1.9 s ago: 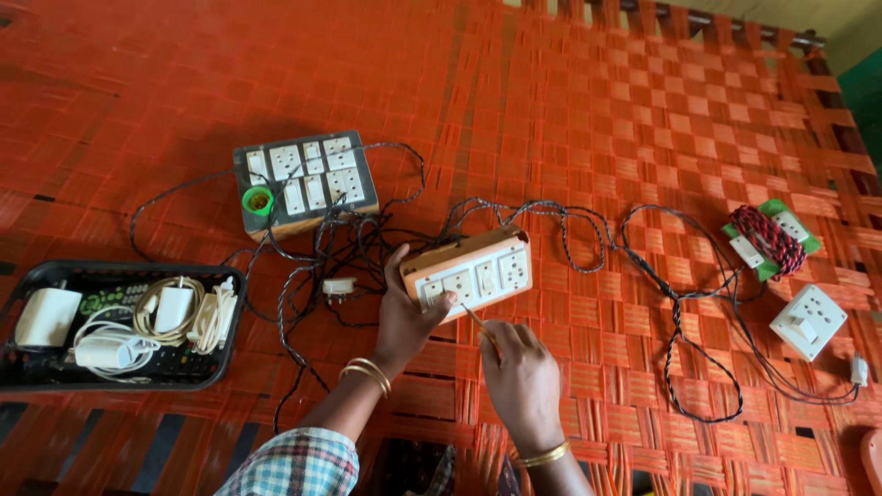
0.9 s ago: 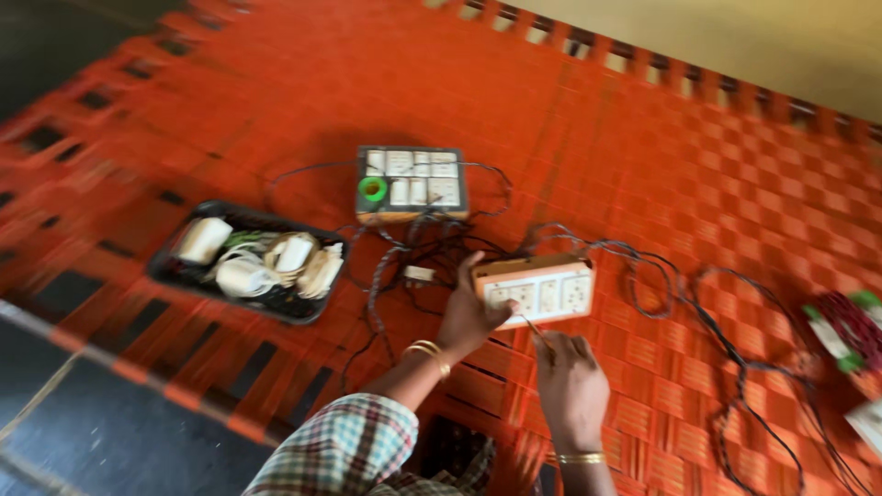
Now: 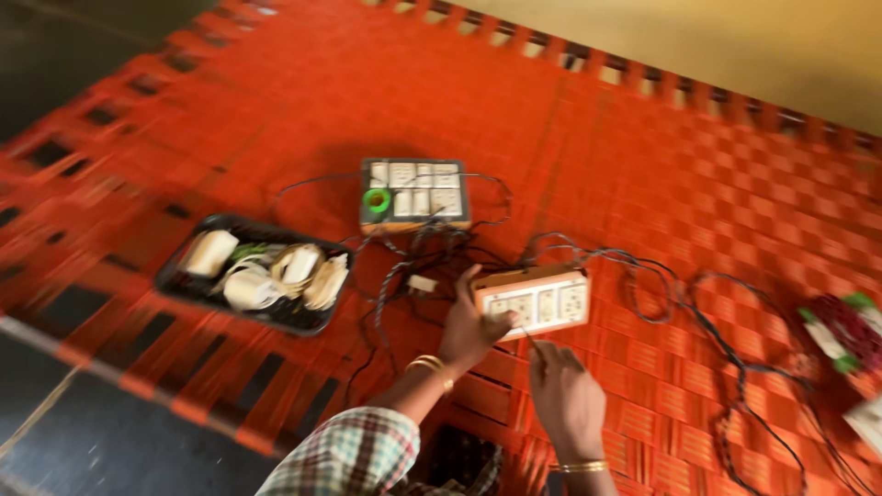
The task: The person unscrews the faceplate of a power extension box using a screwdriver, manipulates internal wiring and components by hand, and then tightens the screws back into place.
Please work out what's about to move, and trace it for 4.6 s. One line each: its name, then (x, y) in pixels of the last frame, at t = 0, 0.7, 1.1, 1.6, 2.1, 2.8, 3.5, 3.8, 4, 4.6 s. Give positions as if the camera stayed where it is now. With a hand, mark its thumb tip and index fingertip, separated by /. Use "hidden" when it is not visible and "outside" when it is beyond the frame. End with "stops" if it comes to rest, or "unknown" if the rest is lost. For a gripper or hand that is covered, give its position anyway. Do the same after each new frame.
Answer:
orange extension box with white faceplate: (532, 302) (535, 302) (536, 303) (536, 303) (536, 303) (537, 304) (536, 305) (534, 304) (541, 303) (510, 327)
small yellow-handled screwdriver: (535, 346) (549, 361) (547, 359) (541, 358) (540, 355) (537, 349) (539, 353) (541, 345) (547, 355) (543, 388)
left hand: (515, 316)/(475, 266) (519, 312)/(483, 264) (520, 313)/(484, 263) (521, 314)/(485, 263) (519, 313)/(484, 262) (520, 313)/(485, 263) (520, 315)/(484, 264) (521, 314)/(484, 264) (526, 316)/(489, 264) (493, 339)/(450, 294)
right hand: (536, 350)/(541, 348) (546, 369)/(553, 351) (545, 365)/(551, 353) (542, 365)/(544, 351) (545, 365)/(544, 350) (543, 361)/(537, 348) (534, 354)/(543, 347) (546, 350)/(555, 353) (543, 356)/(554, 350) (550, 395)/(548, 387)

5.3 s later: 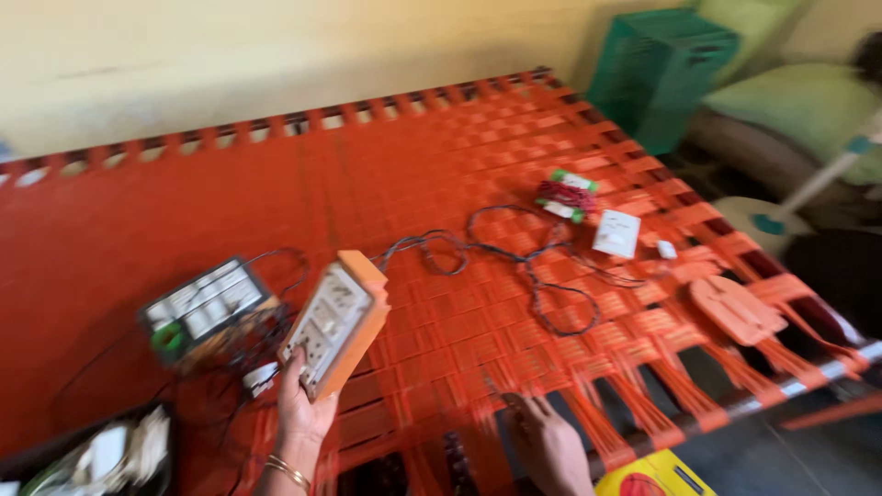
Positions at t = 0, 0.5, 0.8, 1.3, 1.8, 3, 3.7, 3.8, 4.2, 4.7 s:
orange extension box with white faceplate: (335, 324) outside outside outside outside (419, 373) (416, 308) (402, 303) (388, 302) (392, 303)
small yellow-handled screwdriver: (499, 394) (495, 410) (484, 399) (289, 407) hidden hidden (613, 266) (601, 267) (413, 343) (409, 349)
black twisted power cord: (444, 252) (444, 252) (444, 252) (444, 252) (467, 285) (539, 268) (541, 252) (536, 251) (513, 247) (513, 247)
left hand: (296, 353)/(311, 333) (66, 489)/(135, 431) outside outside outside/(122, 477) (419, 326)/(408, 310) (396, 323)/(349, 304) (387, 316)/(336, 298) (370, 314)/(326, 306) (369, 315)/(340, 305)
right hand: (511, 416)/(510, 395) (493, 423)/(494, 398) (485, 412)/(487, 396) (267, 434)/(275, 370) (574, 206)/(586, 191) (522, 314)/(523, 301) (593, 258)/(613, 255) (575, 269)/(592, 259) (430, 354)/(408, 336) (412, 365)/(405, 359)

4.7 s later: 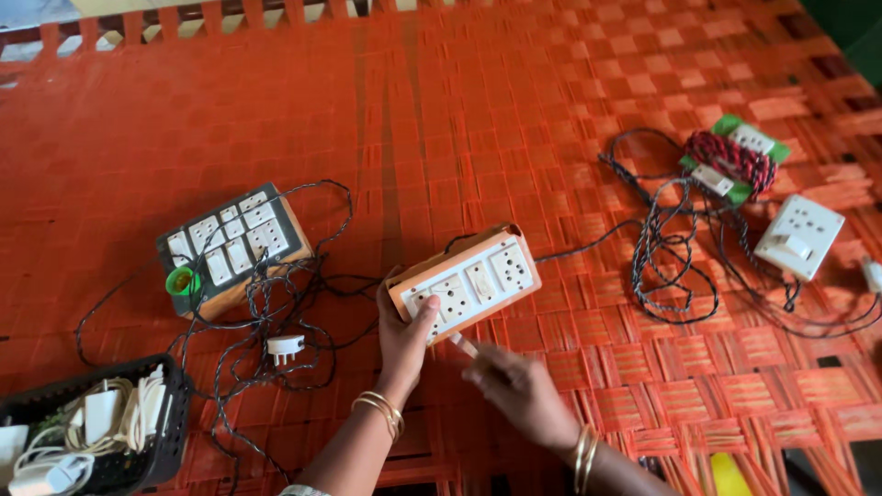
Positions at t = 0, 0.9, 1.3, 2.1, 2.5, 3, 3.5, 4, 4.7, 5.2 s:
small yellow-handled screwdriver: (475, 354) (490, 329) (580, 308) (547, 302) (543, 303) (535, 319) (499, 345) (524, 343) (514, 337) (525, 344)
left hand: (432, 299)/(401, 273) (440, 307)/(408, 281) (441, 308)/(405, 282) (444, 315)/(405, 288) (446, 319)/(408, 293) (444, 311)/(408, 288) (451, 316)/(411, 288) (456, 320)/(419, 292) stops
right hand: (476, 378)/(468, 366) (501, 350)/(493, 324) (582, 319)/(577, 294) (563, 323)/(556, 305) (553, 319)/(557, 306) (553, 330)/(548, 317) (522, 363)/(511, 341) (540, 361)/(532, 338) (535, 359)/(526, 338) (537, 370)/(518, 345)

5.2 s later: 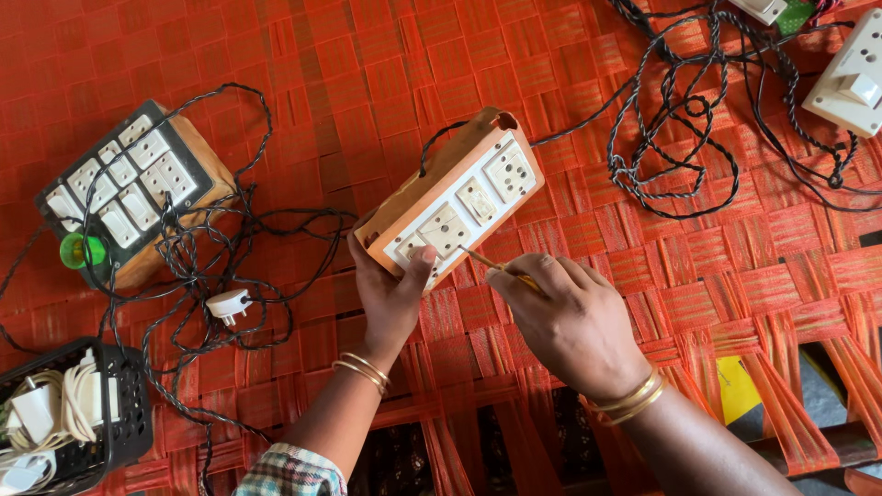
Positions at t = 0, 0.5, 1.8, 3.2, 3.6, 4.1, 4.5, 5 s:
orange extension box with white faceplate: (449, 200) (448, 197) (458, 210) stops
small yellow-handled screwdriver: (504, 271) (503, 263) (499, 260) stops
left hand: (429, 249)/(385, 216) (427, 248)/(384, 218) (445, 259)/(396, 214) (449, 263)/(402, 221) (449, 265)/(403, 223) (453, 270)/(408, 225) (453, 269)/(409, 224) (460, 277)/(419, 233)
right hand: (521, 299)/(496, 274) (502, 274)/(515, 255) (538, 299)/(511, 269) (521, 296)/(508, 259) (505, 294)/(509, 259) (507, 291)/(507, 257) (504, 287)/(504, 261) (506, 287)/(505, 254)

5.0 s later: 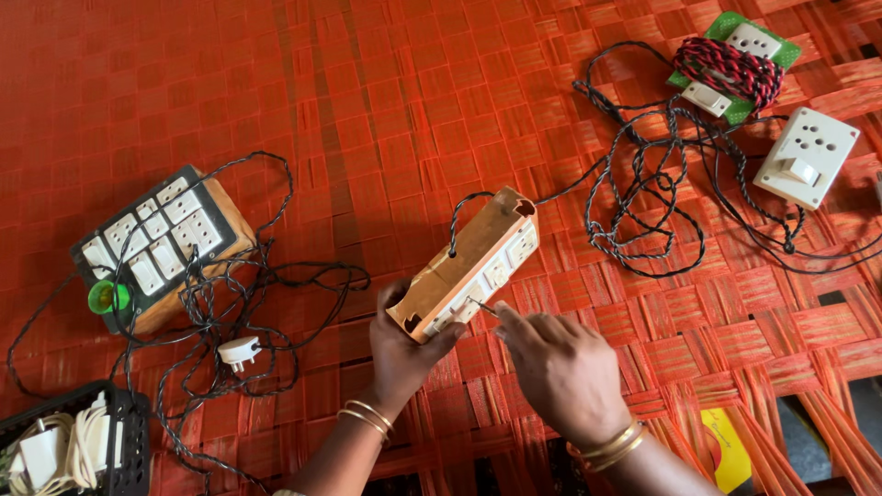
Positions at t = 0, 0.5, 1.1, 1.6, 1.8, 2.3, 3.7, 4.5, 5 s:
orange extension box with white faceplate: (464, 266) (460, 260) (445, 255) (445, 257) (451, 265) (450, 262) (452, 267) (440, 261) (441, 262)
small yellow-handled screwdriver: (491, 311) (480, 311) (466, 318) (462, 311) (464, 317) (480, 318) (469, 325) stops
left hand: (460, 326)/(422, 284) (447, 315)/(410, 273) (410, 289)/(385, 261) (410, 289)/(383, 261) (414, 290)/(390, 264) (418, 291)/(360, 252) (428, 300)/(369, 255) (427, 306)/(358, 264) (428, 307)/(357, 264)
right hand: (504, 336)/(503, 305) (490, 314)/(469, 319) (491, 346)/(476, 312) (492, 343)/(477, 309) (489, 345)/(474, 311) (502, 340)/(489, 310) (493, 351)/(474, 321) (497, 349)/(483, 322) (496, 350)/(483, 327)

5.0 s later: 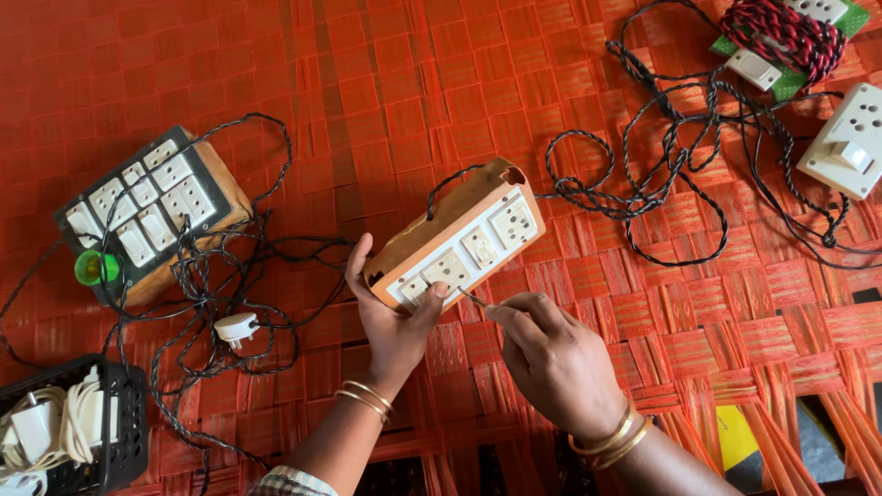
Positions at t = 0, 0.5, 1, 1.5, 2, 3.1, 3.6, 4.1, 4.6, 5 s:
orange extension box with white faceplate: (455, 240) (456, 239) (460, 240) (458, 236) (464, 237) (455, 234) (465, 231) (453, 225) (420, 211) (437, 229)
small yellow-handled screwdriver: (482, 304) (482, 303) (487, 304) (487, 306) (492, 308) (491, 315) (496, 310) (671, 196) (705, 191) (678, 186)
left hand: (440, 285)/(368, 238) (443, 287)/(371, 239) (448, 292)/(374, 243) (446, 288)/(372, 241) (453, 292)/(378, 244) (433, 270)/(372, 231) (443, 255)/(379, 218) (426, 249)/(374, 218) (386, 236)/(343, 212) (524, 311)/(496, 253)
right hand: (509, 332)/(497, 308) (518, 337)/(493, 309) (516, 314)/(502, 285) (495, 321)/(505, 309) (502, 318)/(513, 318) (492, 330)/(502, 321) (514, 334)/(510, 315) (657, 207)/(670, 206) (685, 197)/(701, 190) (671, 203)/(681, 174)

